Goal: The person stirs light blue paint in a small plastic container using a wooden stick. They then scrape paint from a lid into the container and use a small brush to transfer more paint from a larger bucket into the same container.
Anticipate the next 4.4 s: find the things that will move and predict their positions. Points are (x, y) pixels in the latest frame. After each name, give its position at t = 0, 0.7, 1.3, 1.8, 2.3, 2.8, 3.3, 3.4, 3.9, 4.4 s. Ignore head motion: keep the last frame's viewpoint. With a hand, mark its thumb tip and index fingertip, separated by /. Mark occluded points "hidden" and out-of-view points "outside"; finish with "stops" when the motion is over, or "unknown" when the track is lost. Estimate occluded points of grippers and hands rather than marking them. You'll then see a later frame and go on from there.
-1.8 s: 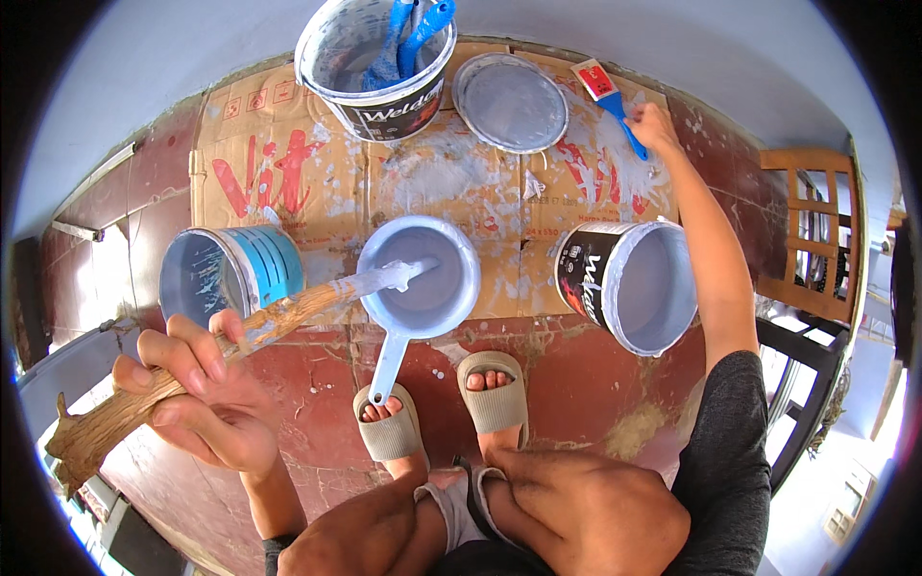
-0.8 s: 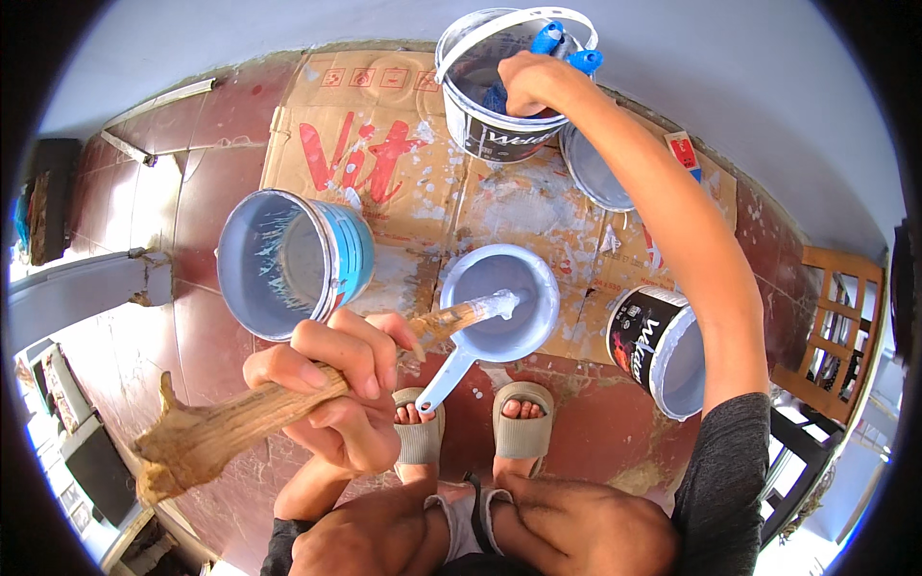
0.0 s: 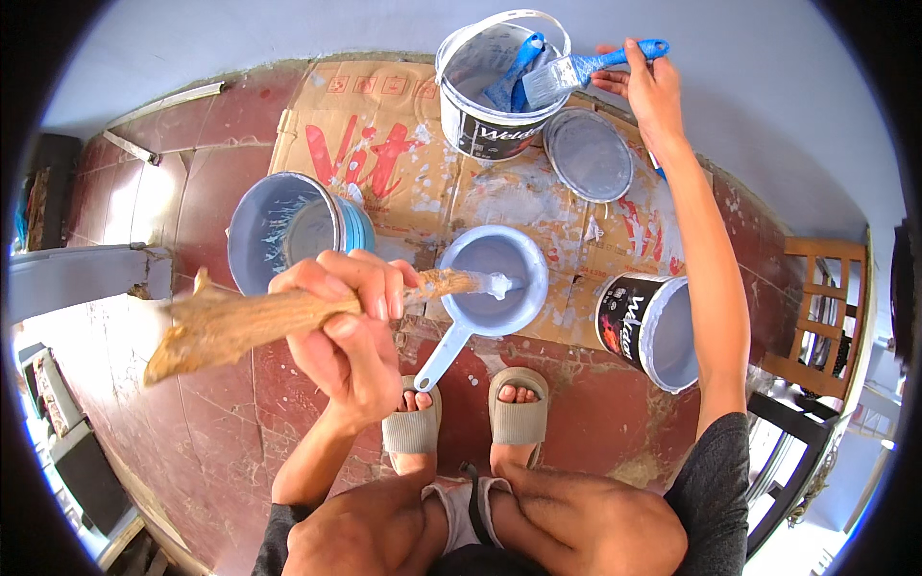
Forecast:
wooden stirring stick: (334, 302) (321, 334) (331, 321) (343, 310) (354, 279) (354, 286) (359, 289) (360, 285) (362, 285) (355, 283)
paint-stained blue brush: (583, 69) (574, 63) (559, 67) (476, 84) (473, 52) stops
wide blue-handled brush: (556, 79) (556, 79) (556, 79) (556, 79) (536, 79) (514, 59) (514, 59) (514, 59) (519, 61) (554, 62)
left hand: (343, 312)/(333, 287) (363, 350)/(356, 307) (373, 338)/(366, 297) (380, 311)/(361, 293) (391, 303)/(374, 269) (395, 296)/(374, 274) (405, 288)/(381, 274) (410, 285)/(385, 271) (415, 283)/(393, 273) (405, 293)/(399, 261)
right hand: (623, 41)/(610, 52) (583, 49)/(586, 47) (562, 56)/(562, 49) (489, 100)/(487, 86) (568, 71)/(588, 72) (553, 34)/(563, 35) (564, 58)/(544, 53) (565, 57)/(548, 50) (528, 39)/(541, 35) (584, 25)/(583, 28)

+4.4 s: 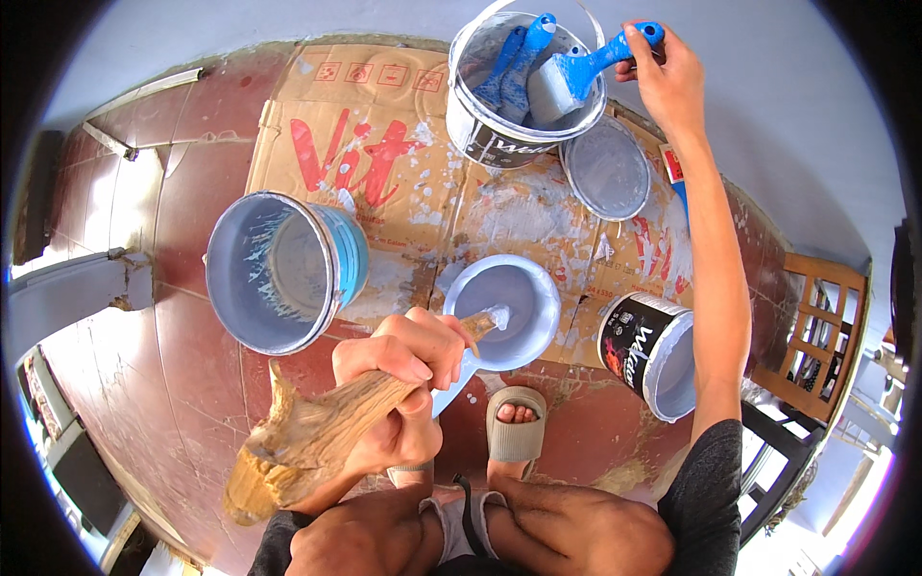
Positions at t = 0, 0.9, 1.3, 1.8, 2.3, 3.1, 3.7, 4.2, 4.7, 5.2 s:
wooden stirring stick: (367, 400) (380, 363) (376, 331) (374, 310) (369, 318) (370, 399) (392, 437) (399, 413) (405, 379) (395, 393)
paint-stained blue brush: (504, 60) (504, 89) (554, 52) (597, 70) (601, 90) (643, 166) (674, 183) (662, 200) (654, 204) (653, 200)
left hand: (430, 414)/(417, 367) (425, 377)/(400, 344) (424, 349)/(406, 318) (420, 326)/(411, 298) (440, 330)/(408, 292) (443, 404)/(431, 392) (438, 417)/(416, 423) (430, 407)/(394, 403) (420, 398)/(366, 380) (417, 392)/(375, 380)
right hand: (626, 30)/(621, 30) (513, 77)/(499, 74) (578, 66)/(580, 69) (647, 124)/(647, 112) (643, 132)/(645, 131) (641, 163)/(651, 152) (672, 182)/(680, 178) (676, 214)/(680, 208) (669, 216)/(672, 207) (667, 201)/(668, 192)

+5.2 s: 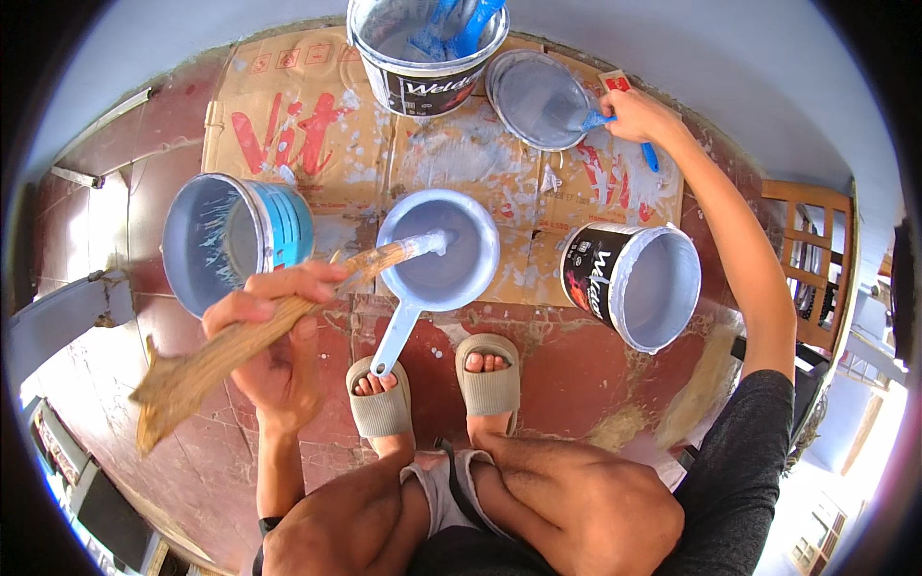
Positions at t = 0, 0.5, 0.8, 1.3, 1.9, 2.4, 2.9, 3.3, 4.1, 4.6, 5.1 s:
wooden stirring stick: (288, 314) (283, 305) (280, 305) (284, 283) (285, 259) (266, 261) (269, 261) (257, 277) (260, 282) (261, 254) (261, 247)
paint-stained blue brush: (588, 120) (606, 98) (604, 116) (594, 129) (589, 120) (606, 107) (575, 74) (548, 57) (534, 77) (534, 69) (560, 67)
left hand: (312, 314)/(265, 301) (320, 296)/(282, 286) (316, 298)/(276, 286) (305, 294)/(251, 275) (300, 269)/(249, 249) (317, 256)/(286, 235) (323, 258)/(302, 240) (323, 260)/(293, 243) (326, 263)/(287, 243) (325, 251)/(295, 225) (323, 246)/(298, 221)
right hand: (611, 125)/(612, 117) (632, 102)/(641, 104) (628, 119)/(629, 137) (613, 124)/(621, 142) (610, 108)/(610, 120) (622, 101)/(629, 121) (592, 77)/(594, 72) (566, 55)/(560, 49) (547, 70)/(547, 65) (545, 64)/(547, 56) (570, 57)/(586, 73)

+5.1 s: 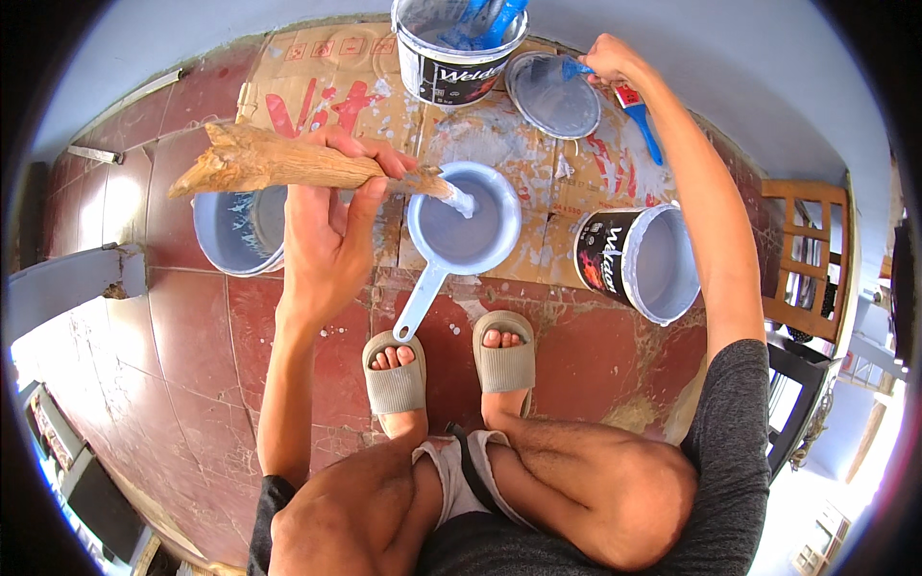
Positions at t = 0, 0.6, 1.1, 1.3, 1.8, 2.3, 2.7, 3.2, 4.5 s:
wooden stirring stick: (324, 167) (298, 178) (209, 235) (229, 223) (293, 213) (305, 210) (310, 199) (301, 206) (302, 206)
paint-stained blue brush: (573, 68) (571, 55) (600, 157) (559, 200) (492, 201) (488, 199) (537, 180) (693, 86) (555, 50)
left hand: (381, 173)/(364, 147) (381, 179)/(349, 150) (299, 214)/(232, 154) (319, 218)/(269, 167) (351, 223)/(308, 176) (355, 221)/(315, 172) (355, 215)/(326, 172) (364, 211)/(347, 189) (361, 204)/(336, 172)
right hand: (582, 59)/(596, 74) (594, 59)/(609, 65) (640, 177)/(650, 166) (583, 203)/(596, 189) (496, 196)/(507, 191) (488, 195)/(498, 187) (556, 168)/(565, 160) (706, 98)/(701, 91) (561, 59)/(549, 43)

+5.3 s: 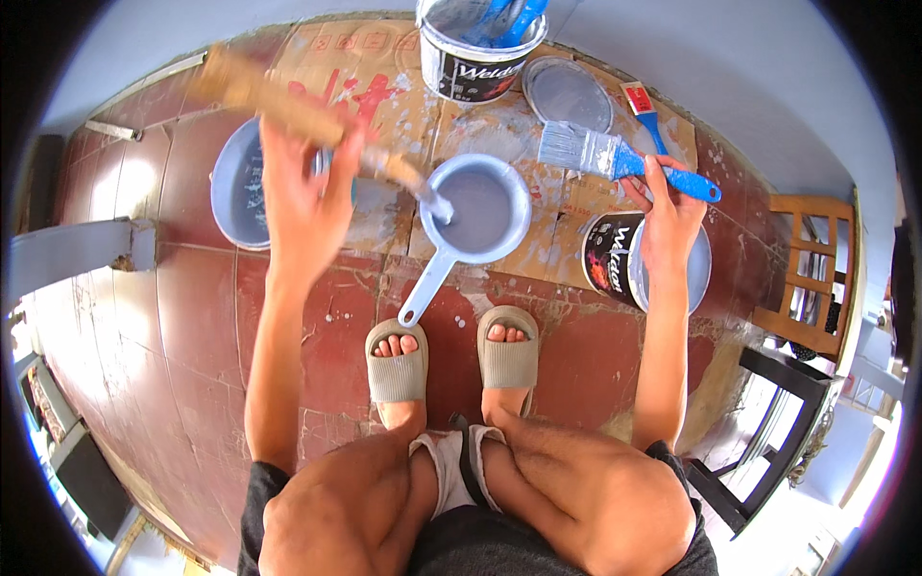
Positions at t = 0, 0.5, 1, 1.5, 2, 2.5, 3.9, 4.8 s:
wooden stirring stick: (329, 132) (376, 123) (360, 114) stops
paint-stained blue brush: (627, 164) (600, 201) (575, 264) (555, 252) (569, 275) (547, 265) (560, 172) (568, 128)
left hand: (357, 137)/(330, 104) (370, 92)/(342, 65) (371, 242)/(316, 218) (402, 277)/(375, 245) (383, 278)/(357, 247) (380, 282)/(354, 252) (381, 310)/(388, 326) (388, 306)/(392, 317)
right hand: (648, 162)/(650, 157) (623, 203)/(626, 196) (577, 260)/(587, 269) (555, 246)/(564, 257) (570, 273)/(578, 267) (538, 266)/(542, 262) (547, 173)/(553, 169) (559, 120)/(563, 120)

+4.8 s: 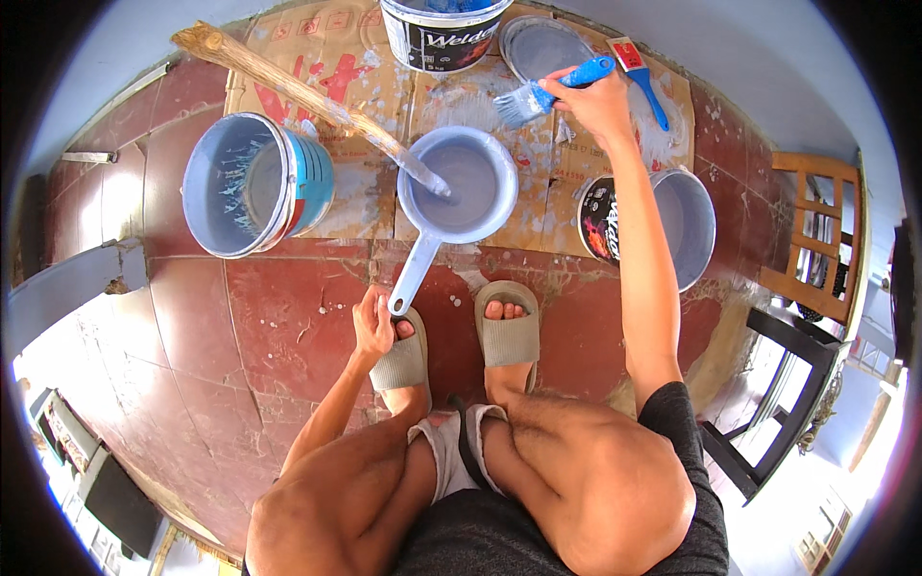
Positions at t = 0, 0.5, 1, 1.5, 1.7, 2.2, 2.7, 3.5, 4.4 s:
paint-stained blue brush: (553, 89) (534, 107) (535, 106) (502, 145) (537, 98) (578, 95) (542, 93) stops
blue brush with red sleeve: (638, 76) (638, 76) (638, 76) (638, 76) (638, 76) (638, 76) (638, 76) (638, 76) (677, 70)
small black paint bucket: (655, 226) (655, 226) (655, 226) (655, 226) (655, 226) (654, 224) (669, 218) stops
left hand: (381, 292)/(387, 302) (361, 287)/(363, 282) (389, 151)/(369, 96) (518, 154)/(538, 130) (542, 95)/(552, 67) (587, 78)/(582, 61) (546, 74)/(539, 61) (536, 86)/(540, 71) (546, 75)/(547, 64)
right hand: (542, 82)/(547, 81) (530, 102)/(537, 102) (521, 111)/(532, 103) (623, 189)/(654, 152) (721, 274)/(729, 279) (672, 275)/(664, 281) (718, 248)/(714, 233) (658, 105)/(662, 93) (693, 56)/(704, 61)

